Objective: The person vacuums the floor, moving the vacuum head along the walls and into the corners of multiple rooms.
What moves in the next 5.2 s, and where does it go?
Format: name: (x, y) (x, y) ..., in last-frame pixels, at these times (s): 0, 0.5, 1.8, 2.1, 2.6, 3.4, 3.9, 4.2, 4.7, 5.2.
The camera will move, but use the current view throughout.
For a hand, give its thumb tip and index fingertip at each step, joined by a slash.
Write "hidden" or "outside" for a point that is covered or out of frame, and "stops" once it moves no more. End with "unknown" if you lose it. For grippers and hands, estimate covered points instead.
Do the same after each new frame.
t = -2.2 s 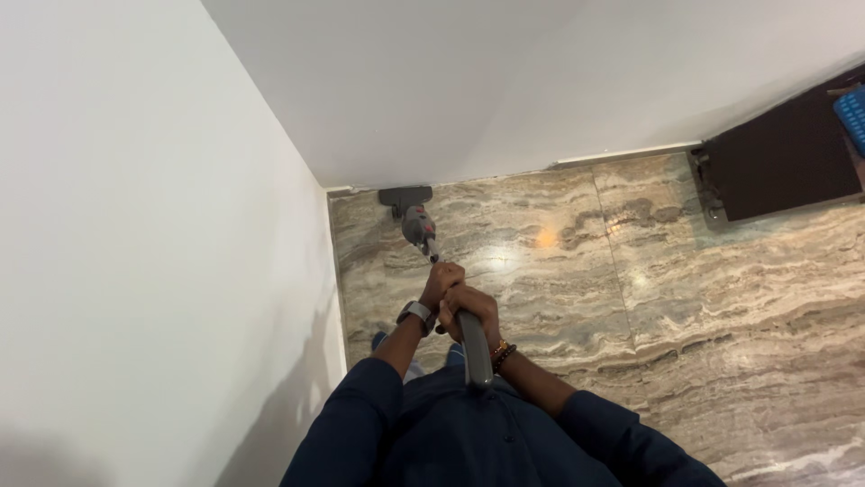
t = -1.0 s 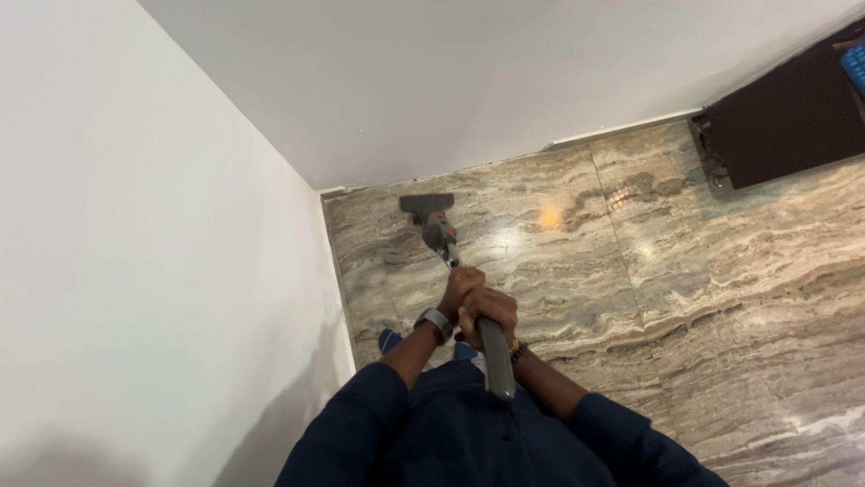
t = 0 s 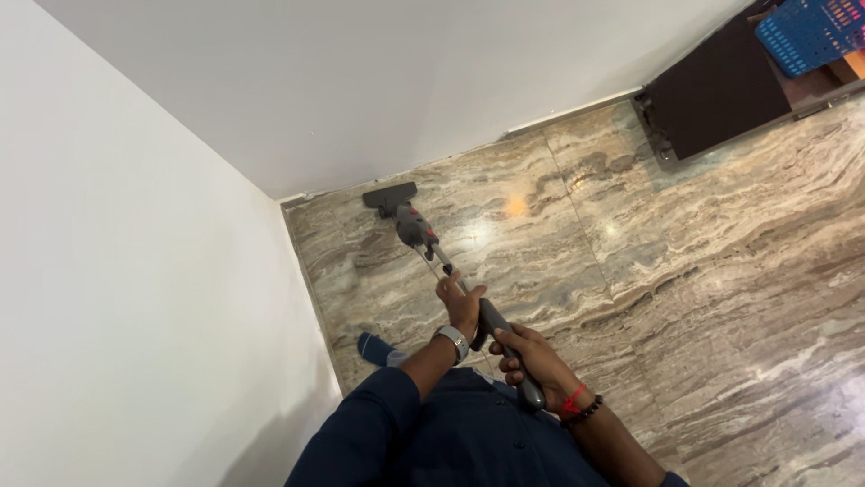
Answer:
gray stick vacuum cleaner: (442, 257) (474, 282) (509, 260) (506, 261) (494, 245) (533, 212) (598, 226) (610, 219) (621, 187) (635, 154)
left hand: (483, 285)/(462, 271) (521, 315)/(483, 291) (543, 306)/(524, 290) (540, 316)/(508, 289) (508, 296)/(497, 278) (550, 266)/(538, 252) (615, 273)/(592, 261) (620, 266)/(603, 256) (627, 239)/(612, 225) (640, 209)/(622, 199)
right hand: (499, 331)/(493, 331) (533, 358)/(528, 352) (541, 332)/(534, 328) (536, 336)/(528, 336) (492, 309)/(491, 309) (546, 273)/(540, 274) (614, 278)/(605, 280) (626, 268)/(615, 269) (630, 239)/(619, 242) (650, 199)/(639, 205)

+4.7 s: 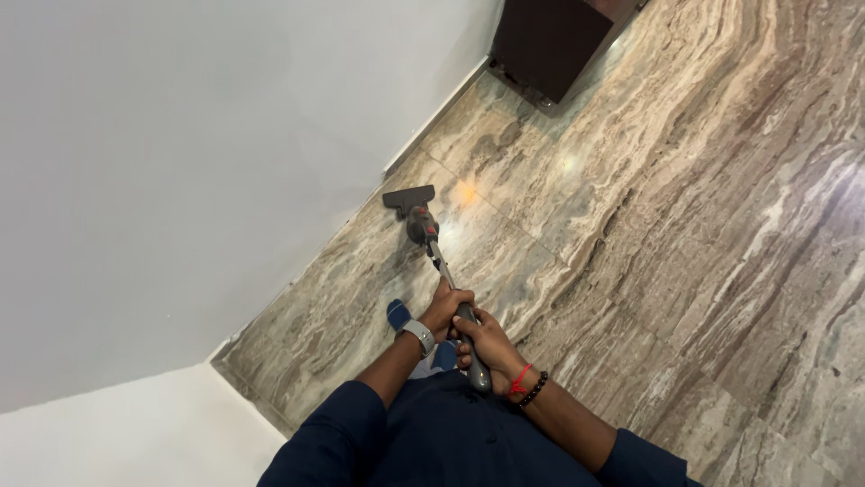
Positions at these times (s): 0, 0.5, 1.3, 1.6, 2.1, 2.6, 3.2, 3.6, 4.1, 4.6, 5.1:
gray stick vacuum cleaner: (437, 254) (433, 214) (456, 181) (469, 149) (501, 98) (513, 70) (509, 36) (507, 14) (515, 42) (551, 64) (585, 86)
left hand: (473, 297)/(460, 282) (470, 260)/(457, 249) (486, 230)/(476, 225) (493, 198)/(481, 192) (516, 149)/(507, 142) (526, 113)/(516, 113) (520, 81)/(513, 84) (523, 55)/(517, 61) (529, 92)/(511, 90) (562, 112)/(539, 112) (607, 126)/(594, 126)
right hand: (457, 319)/(457, 316) (453, 271)/(452, 274) (460, 236)/(465, 237) (471, 198)/(475, 202) (503, 137)/(508, 145) (513, 99)/(512, 108) (504, 61)/(503, 69) (506, 35)/(506, 46) (506, 70)/(522, 79) (568, 86)/(575, 83) (631, 119)/(618, 109)

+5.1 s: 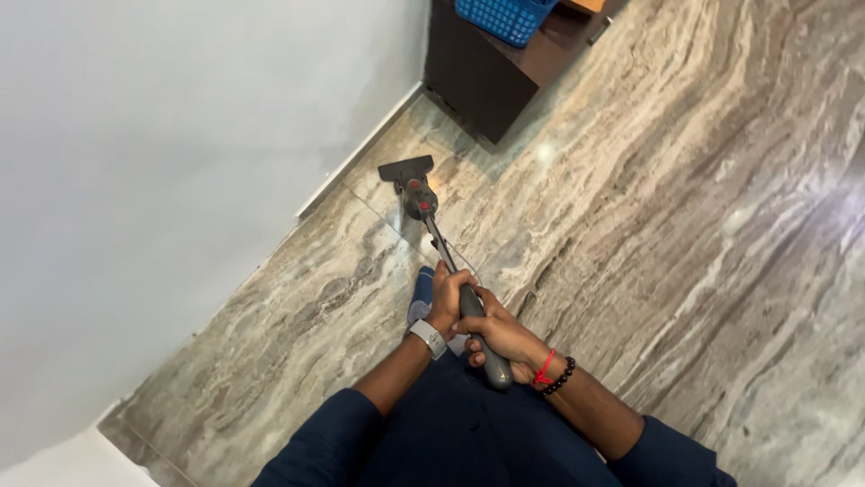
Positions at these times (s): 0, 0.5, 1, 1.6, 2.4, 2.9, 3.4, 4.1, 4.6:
gray stick vacuum cleaner: (438, 239) (469, 325) (517, 328) (538, 358) (463, 413) (395, 444) (388, 428) (385, 410) (333, 481)
left hand: (469, 277)/(460, 267) (517, 340)/(500, 332) (573, 322)/(556, 321) (584, 330)/(566, 332) (508, 359)/(486, 362) (437, 395)/(414, 396) (420, 371)/(408, 376) (407, 348)/(398, 358) (356, 415)/(347, 422)
right hand: (457, 330)/(464, 285) (534, 415)/(519, 363) (625, 386)/(591, 343) (649, 379)/(603, 344) (578, 404)/(529, 376) (495, 439)/(452, 408) (478, 396)/(437, 379) (455, 365)/(425, 354) (398, 441)/(376, 422)

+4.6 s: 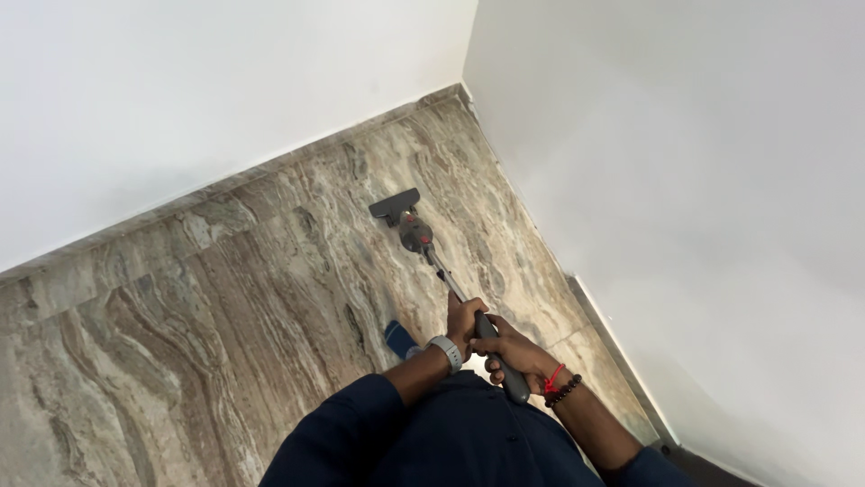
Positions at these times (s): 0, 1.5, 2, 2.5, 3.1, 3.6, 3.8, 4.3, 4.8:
gray stick vacuum cleaner: (441, 269) (390, 178) (391, 153) (390, 154) (404, 204) (415, 251) (420, 268) (446, 330) (421, 309)
left hand: (482, 305)/(470, 291) (422, 203)/(407, 212) (420, 176)/(416, 184) (420, 177)/(408, 187) (443, 237)/(431, 237) (457, 282)/(459, 280) (464, 300)/(465, 298) (492, 355)/(488, 348) (470, 332)/(467, 327)
right hand: (473, 344)/(477, 323) (410, 231)/(419, 218) (417, 199)/(424, 189) (415, 202)/(423, 190) (436, 264)/(441, 249) (455, 322)/(457, 294) (468, 343)/(467, 313) (507, 414)/(498, 373) (482, 384)/(474, 349)

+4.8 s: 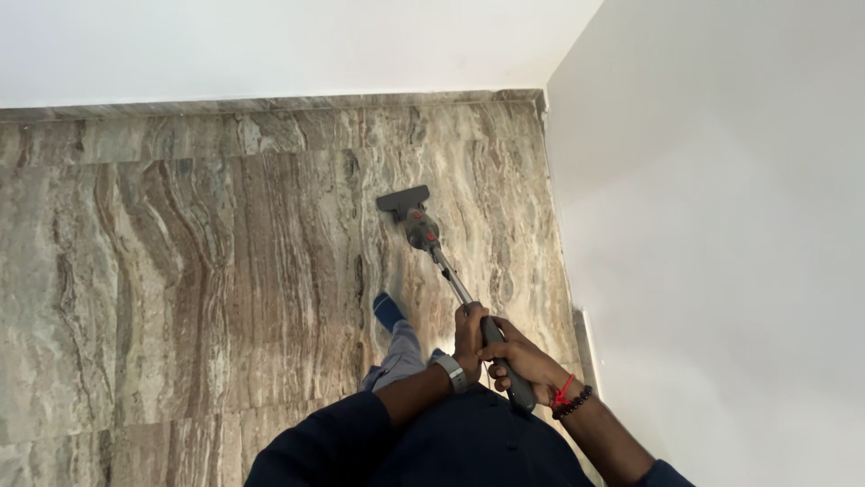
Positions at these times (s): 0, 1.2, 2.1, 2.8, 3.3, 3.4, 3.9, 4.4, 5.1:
gray stick vacuum cleaner: (447, 269) (400, 113) (361, 151) (330, 225) (303, 284) (300, 286) (287, 243) (255, 178) (251, 100)
left hand: (483, 309)/(480, 305) (418, 149)/(428, 169) (383, 189)/(390, 219) (361, 263)/(370, 295) (333, 319)/(344, 351) (329, 319)/(339, 352) (318, 278)/(333, 308) (281, 214)/(283, 247) (273, 135)/(282, 167)
right hand: (483, 354)/(484, 323) (408, 167)/(418, 162) (360, 208)/(373, 199) (331, 299)/(344, 280) (304, 369)/(322, 339) (302, 370)/(322, 340) (282, 315)/(302, 297) (241, 240)/(269, 230) (237, 152)/(270, 150)

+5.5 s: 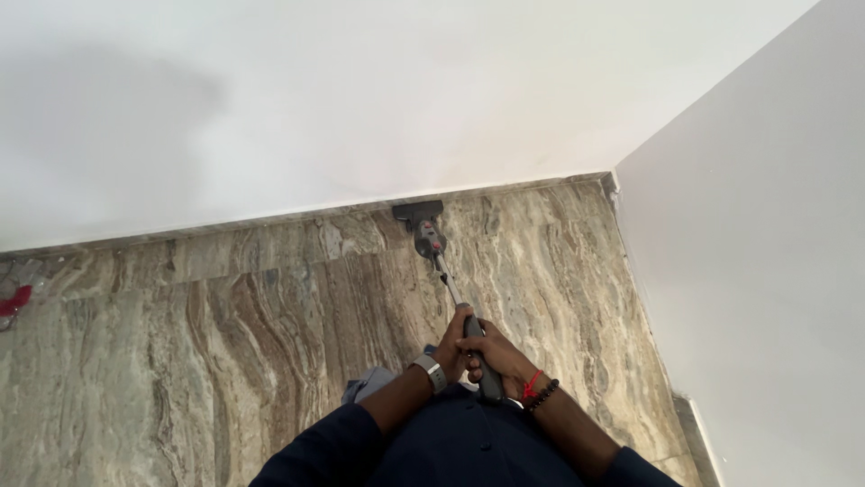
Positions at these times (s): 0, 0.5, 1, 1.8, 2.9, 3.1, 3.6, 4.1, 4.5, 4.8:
gray stick vacuum cleaner: (445, 275) (425, 317) (409, 413) outside outside (340, 485) (319, 389) (313, 313) (313, 302) (300, 330)
left hand: (467, 305)/(481, 334) (449, 349)/(455, 383) (439, 452)/(455, 480) outside outside outside (347, 420)/(352, 453) (333, 347)/(349, 372) (331, 335)/(346, 359) (318, 363)/(329, 393)
right hand: (461, 342)/(469, 321) (435, 391)/(445, 367) outside/(429, 476) outside outside outside (316, 482)/(336, 446) (309, 390)/(334, 363) (308, 375)/(332, 350) (292, 408)/(321, 380)

